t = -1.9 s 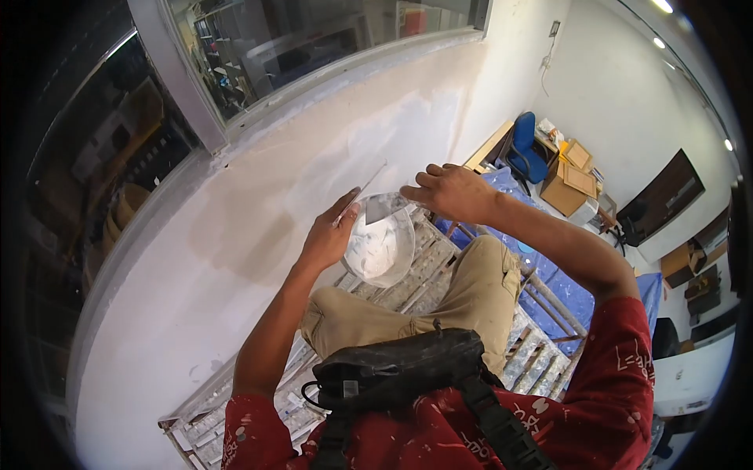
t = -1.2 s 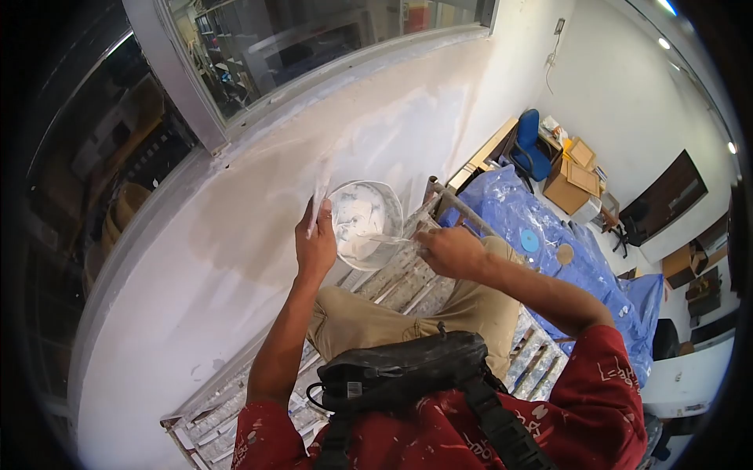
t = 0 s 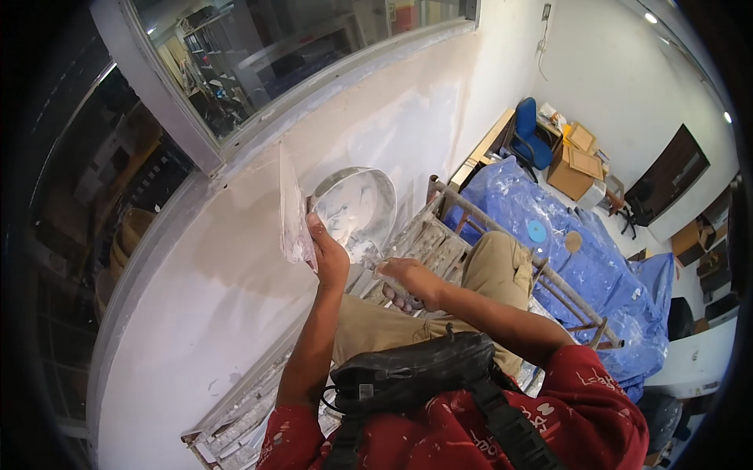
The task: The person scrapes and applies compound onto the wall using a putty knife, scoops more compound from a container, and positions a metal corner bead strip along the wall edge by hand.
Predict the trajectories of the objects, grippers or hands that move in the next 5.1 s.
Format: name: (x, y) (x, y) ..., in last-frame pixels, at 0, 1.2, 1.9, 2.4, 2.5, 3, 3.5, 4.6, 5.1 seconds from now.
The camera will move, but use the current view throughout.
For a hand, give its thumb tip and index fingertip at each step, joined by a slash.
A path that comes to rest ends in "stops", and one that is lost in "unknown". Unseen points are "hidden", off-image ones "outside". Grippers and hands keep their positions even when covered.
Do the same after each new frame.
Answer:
round tub of white compound: (354, 214) (342, 205) (339, 210) (340, 200) (346, 195) (340, 198) (348, 201) (387, 208) (379, 227)
metal putty knife with handle: (376, 268) (364, 238) (375, 222) (365, 231) (369, 220) (392, 208) (368, 252) (396, 241) (430, 215)
wide pinkish plastic scraper: (293, 211) (293, 210) (300, 210) (301, 206) (314, 205) (283, 200) (291, 199) (365, 203) (318, 214)
left hand: (314, 217)/(302, 200) (310, 220)/(299, 207) (311, 219)/(300, 203) (313, 217)/(303, 200) (312, 213)/(301, 194) (302, 208)/(290, 191) (308, 204)/(297, 190) (357, 216)/(347, 192) (336, 226)/(327, 219)
right hand: (383, 267)/(380, 280) (385, 248)/(377, 237) (390, 234)/(383, 222) (385, 247)/(379, 232) (388, 233)/(381, 217) (411, 223)/(400, 206) (380, 257)/(371, 263) (395, 231)/(396, 245) (441, 213)/(435, 227)

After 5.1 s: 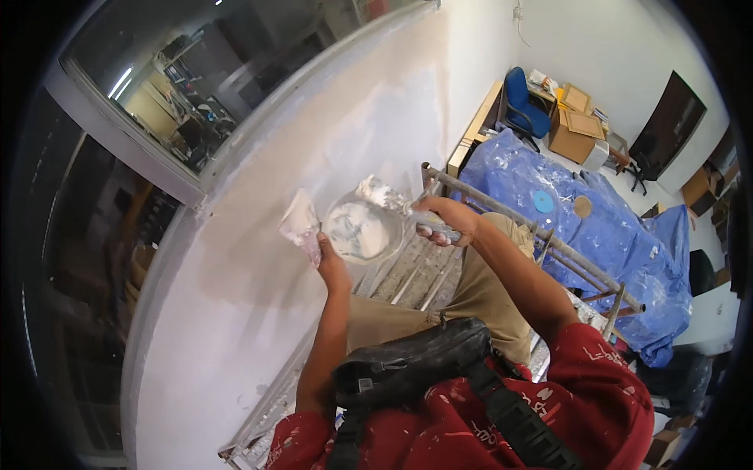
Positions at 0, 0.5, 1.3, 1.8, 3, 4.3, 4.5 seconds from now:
round tub of white compound: (362, 228) (422, 263) (425, 269) stops
metal putty knife with handle: (406, 209) (458, 230) (388, 240) (419, 231) (431, 219) (418, 281) (421, 279)
wide pinkish plastic scraper: (301, 224) (366, 252) (315, 263) (332, 279) (339, 275) (353, 260) (361, 253)
left hand: (319, 234)/(312, 228) (377, 258)/(381, 262) (303, 288)/(311, 268) (317, 288)/(329, 280) (323, 280)/(334, 263) (355, 272)/(362, 263) (378, 275)/(381, 270)
right hand: (416, 205)/(413, 220) (466, 226)/(462, 240) (383, 255)/(351, 237) (409, 254)/(377, 240) (417, 225)/(415, 236) (389, 273)/(378, 275) (387, 253)/(374, 252)

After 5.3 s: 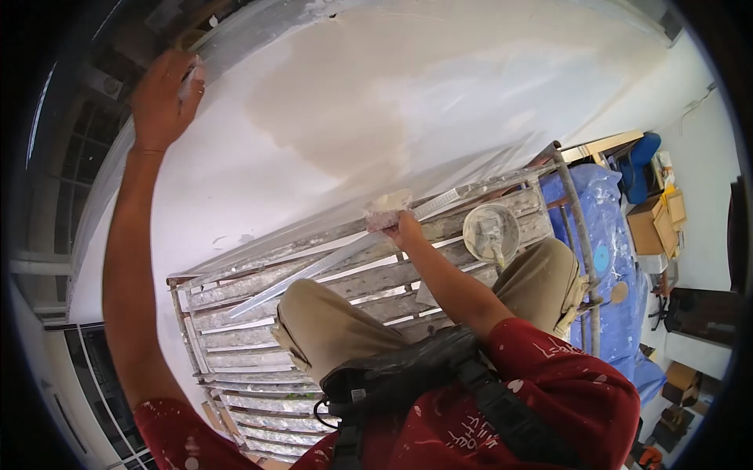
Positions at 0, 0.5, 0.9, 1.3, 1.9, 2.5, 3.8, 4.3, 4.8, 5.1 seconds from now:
wide pinkish plastic scraper: (388, 209) (376, 191) (390, 203) (377, 193) (393, 174) (374, 192) (377, 190) (345, 142) (395, 201) (390, 173)
left hand: (197, 70)/(195, 55) (204, 74)/(199, 48) (200, 69)/(191, 42) (196, 76)/(187, 43) (196, 71)/(188, 42) (191, 77)/(186, 44) (200, 78)/(185, 45) (203, 75)/(186, 38) (208, 78)/(190, 40) (199, 73)/(193, 37)
right hand: (394, 213)/(390, 207) (378, 185)/(376, 181) (400, 194)/(396, 190) (382, 178)/(381, 186) (410, 177)/(398, 171) (383, 180)/(373, 181) (384, 174)/(374, 174) (367, 147)/(361, 138) (390, 211)/(383, 212) (375, 188)/(398, 179)

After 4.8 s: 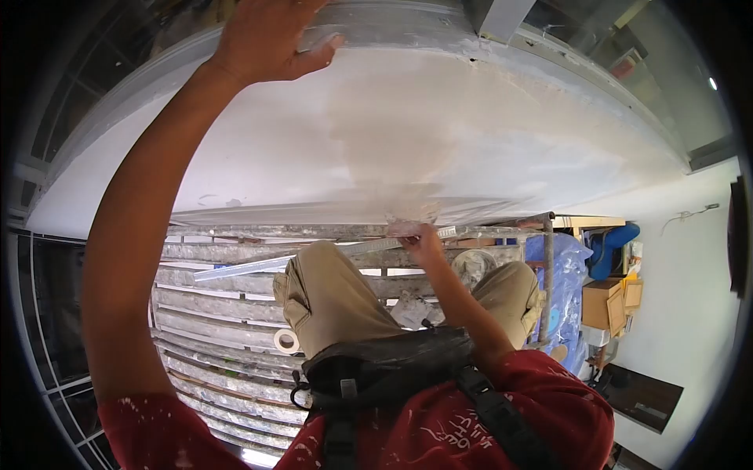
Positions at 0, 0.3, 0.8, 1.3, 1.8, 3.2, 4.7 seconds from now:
wide pinkish plastic scraper: (411, 227) (407, 194) (379, 216) (349, 197) (396, 213) (394, 213) (477, 213)
left hand: (325, 45)/outside (317, 34)/outside (325, 29)/outside (317, 30)/outside (324, 33)/outside (316, 24)/outside (326, 38)/outside
right hand: (403, 234)/(396, 232) (390, 204)/(411, 202) (371, 217)/(385, 209) (335, 216)/(350, 194) (395, 200)/(401, 200) (398, 212)/(392, 208) (504, 217)/(492, 214)

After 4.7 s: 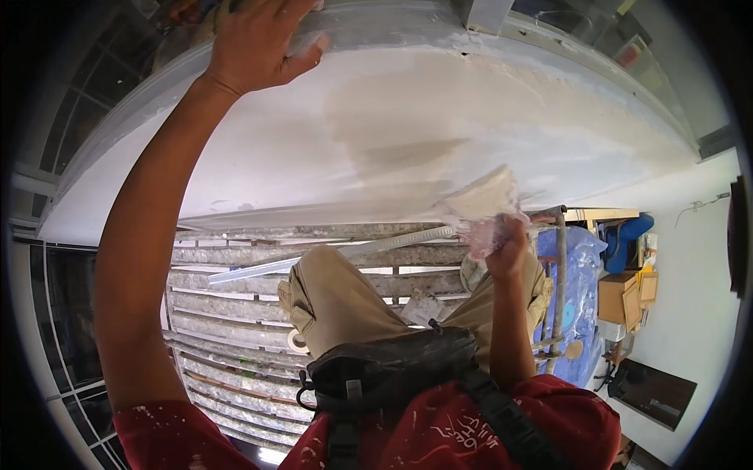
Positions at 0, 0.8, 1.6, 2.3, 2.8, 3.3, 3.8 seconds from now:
wide pinkish plastic scraper: (482, 209) (345, 212) (381, 219) (374, 219) (371, 202) (432, 199) (432, 207)
left hand: (314, 45)/outside (316, 32)/(322, 0) (314, 27)/outside (314, 30)/(313, 1) (312, 31)/(310, 2) (305, 32)/(302, 1) (312, 29)/(319, 3)
right hand: (510, 213)/(498, 210) (340, 233)/(352, 214) (371, 225)/(384, 207) (368, 224)/(381, 215) (370, 207)/(376, 201) (422, 204)/(436, 200) (429, 211)/(433, 202)

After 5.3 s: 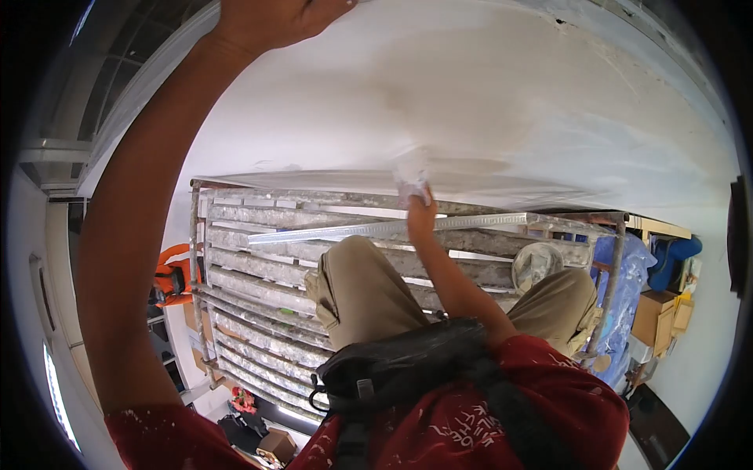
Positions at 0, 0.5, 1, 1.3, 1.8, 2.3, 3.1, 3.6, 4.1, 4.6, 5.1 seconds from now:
wide pinkish plastic scraper: (412, 175) (428, 185) (450, 199) (524, 193) (413, 169) (550, 203) (508, 183) (606, 210) (653, 225) (696, 218) (699, 172)

